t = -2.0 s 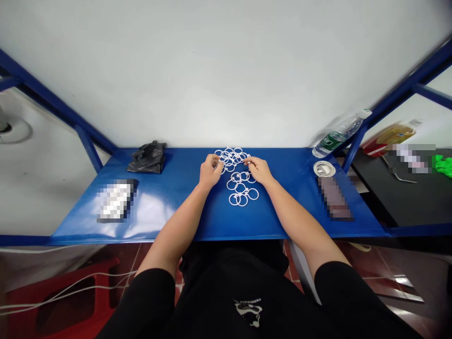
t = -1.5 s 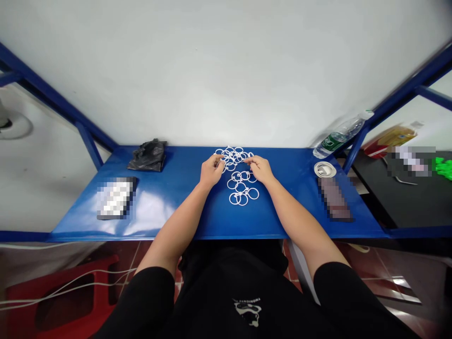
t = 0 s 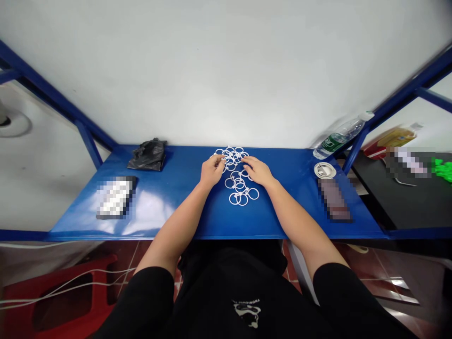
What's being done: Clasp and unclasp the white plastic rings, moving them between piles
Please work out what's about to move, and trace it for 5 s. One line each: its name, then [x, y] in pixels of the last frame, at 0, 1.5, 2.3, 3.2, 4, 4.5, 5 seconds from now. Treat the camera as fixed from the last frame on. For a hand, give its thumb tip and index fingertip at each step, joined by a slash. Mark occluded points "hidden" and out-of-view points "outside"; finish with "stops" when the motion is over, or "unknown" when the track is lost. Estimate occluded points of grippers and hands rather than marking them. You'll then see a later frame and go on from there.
white plastic ring: [222, 162] [225, 165] [226, 173] [230, 181] hidden hidden hidden
white plastic ring: [245, 166] [256, 160] [257, 156] [254, 163] hidden hidden hidden
white plastic ring: hidden hidden hidden hidden [252, 164] [259, 159] [259, 159]
left hand: [224, 161]/[225, 157] [224, 164]/[227, 164] [223, 168]/[228, 167] [229, 170]/[230, 167] [226, 161]/[227, 159] [222, 163]/[226, 162] [220, 165]/[226, 168]
right hand: [245, 165]/[240, 160] [262, 153]/[263, 153] [260, 158]/[260, 157] [254, 164]/[249, 160] [250, 165]/[247, 162] [257, 156]/[255, 155] unknown

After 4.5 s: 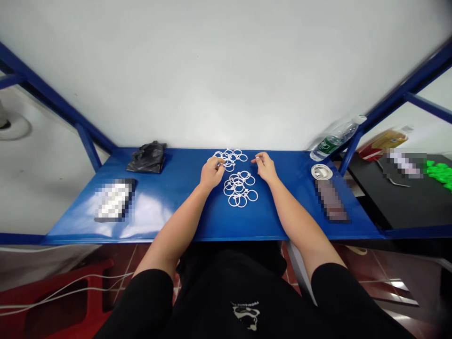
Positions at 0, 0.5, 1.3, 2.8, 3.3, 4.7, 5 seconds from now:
white plastic ring: [220, 165] [220, 168] [223, 169] [228, 171] hidden hidden hidden
white plastic ring: [257, 161] [257, 161] [256, 160] [252, 161] [247, 169] [251, 166] [249, 170]
white plastic ring: hidden hidden hidden hidden [231, 166] [223, 157] [226, 158]
left hand: [221, 166]/[224, 164] [219, 167]/[225, 170] [224, 167]/[229, 166] [230, 170]/[231, 171] [229, 169]/[231, 170] [221, 160]/[223, 162] [224, 162]/[225, 165]

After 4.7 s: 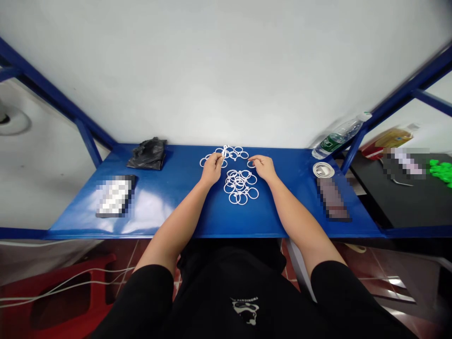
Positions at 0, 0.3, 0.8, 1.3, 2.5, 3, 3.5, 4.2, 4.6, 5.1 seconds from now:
white plastic ring: [224, 153] [226, 155] [235, 162] [233, 174] hidden hidden hidden hidden hidden hidden
white plastic ring: hidden hidden [243, 154] [244, 156] [253, 158] [255, 157] [256, 157] [255, 154] [249, 161] [248, 174]
white plastic ring: hidden hidden hidden hidden [226, 161] [221, 159] [214, 159] [235, 168] stops
left hand: [222, 157]/[224, 159] [224, 159]/[225, 162] [234, 165]/[234, 167] [232, 162]/[234, 161] [228, 158]/[223, 156] [218, 157]/[220, 153] [212, 158]/[214, 156] [230, 172]/[237, 174] [227, 166]/[233, 163] [219, 162]/[218, 159]
right hand: [256, 161]/[247, 160] [253, 163]/[244, 159] [244, 165]/[241, 155] [245, 161]/[244, 155] [253, 156]/[250, 154] [255, 156]/[250, 156] [256, 156]/[250, 154] [259, 160]/[253, 160] [252, 163]/[248, 159] [248, 160]/[244, 159]

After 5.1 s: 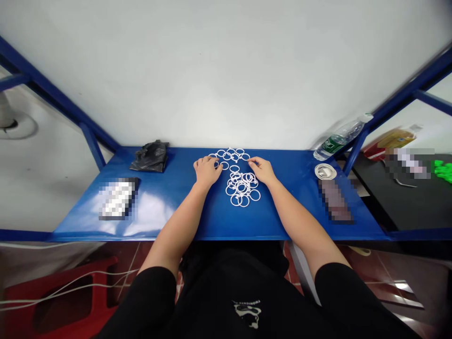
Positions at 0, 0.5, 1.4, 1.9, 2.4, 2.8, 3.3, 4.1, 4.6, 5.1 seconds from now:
white plastic ring: [245, 156] [246, 163] [256, 161] [264, 158] [258, 156] [257, 156] [256, 161] stops
white plastic ring: [213, 157] [215, 159] [218, 161] [214, 157] [217, 160] [218, 159] [218, 160] [220, 162] [232, 172] [233, 172]
left hand: [221, 165]/[219, 161] [223, 166]/[224, 164] [220, 157]/[220, 157] [214, 153]/[212, 149] [218, 155]/[220, 155] [220, 157]/[222, 157] [220, 159]/[223, 156] [216, 163]/[224, 164] [225, 170]/[234, 171] [217, 162]/[218, 158]
right hand: [249, 162]/[246, 161] [247, 166]/[245, 162] [254, 162]/[255, 164] [257, 154]/[262, 157] [255, 156]/[257, 154] [255, 157]/[257, 155] [257, 159]/[254, 156] [257, 162]/[253, 163] stops

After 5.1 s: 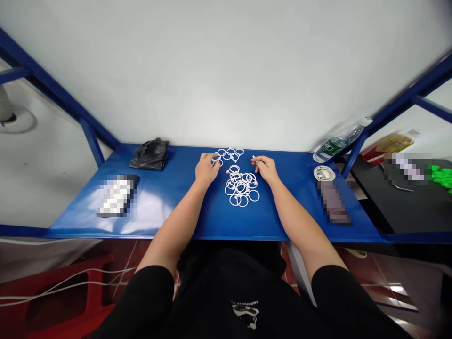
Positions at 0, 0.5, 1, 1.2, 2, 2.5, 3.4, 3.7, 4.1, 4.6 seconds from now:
white plastic ring: [255, 160] [253, 161] [247, 169] [244, 171] hidden hidden hidden hidden hidden hidden
white plastic ring: hidden hidden hidden hidden [241, 170] [243, 170] [252, 163] stops
right hand: [257, 163]/[252, 161] [257, 161]/[252, 163] [252, 167]/[247, 167] [247, 166]/[241, 165] [242, 169]/[237, 165] [244, 169]/[240, 172] [251, 163]/[249, 162] [254, 161]/[254, 160] [252, 161]/[250, 160] [255, 163]/[250, 162]

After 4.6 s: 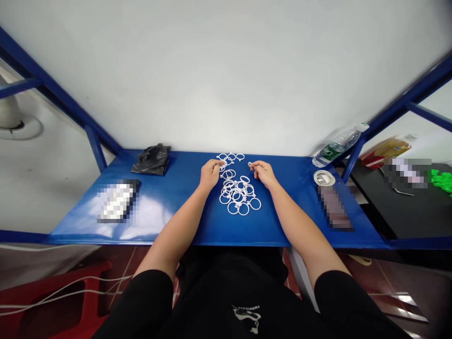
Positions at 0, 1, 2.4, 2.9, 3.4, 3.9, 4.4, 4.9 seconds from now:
white plastic ring: hidden hidden [234, 159] [256, 148] [259, 157] [262, 166] stops
left hand: [216, 166]/[224, 164] [224, 166]/[228, 165] [222, 166]/[220, 164] [216, 161]/[215, 163] [216, 162]/[211, 162] [211, 167]/[215, 164] [219, 164]/[222, 163] [221, 165]/[224, 162]
right hand: [255, 168]/[250, 167] [253, 168]/[247, 165] [237, 162]/[234, 163] [258, 150]/[255, 151] [255, 156]/[256, 156] [262, 161]/[261, 160] stops

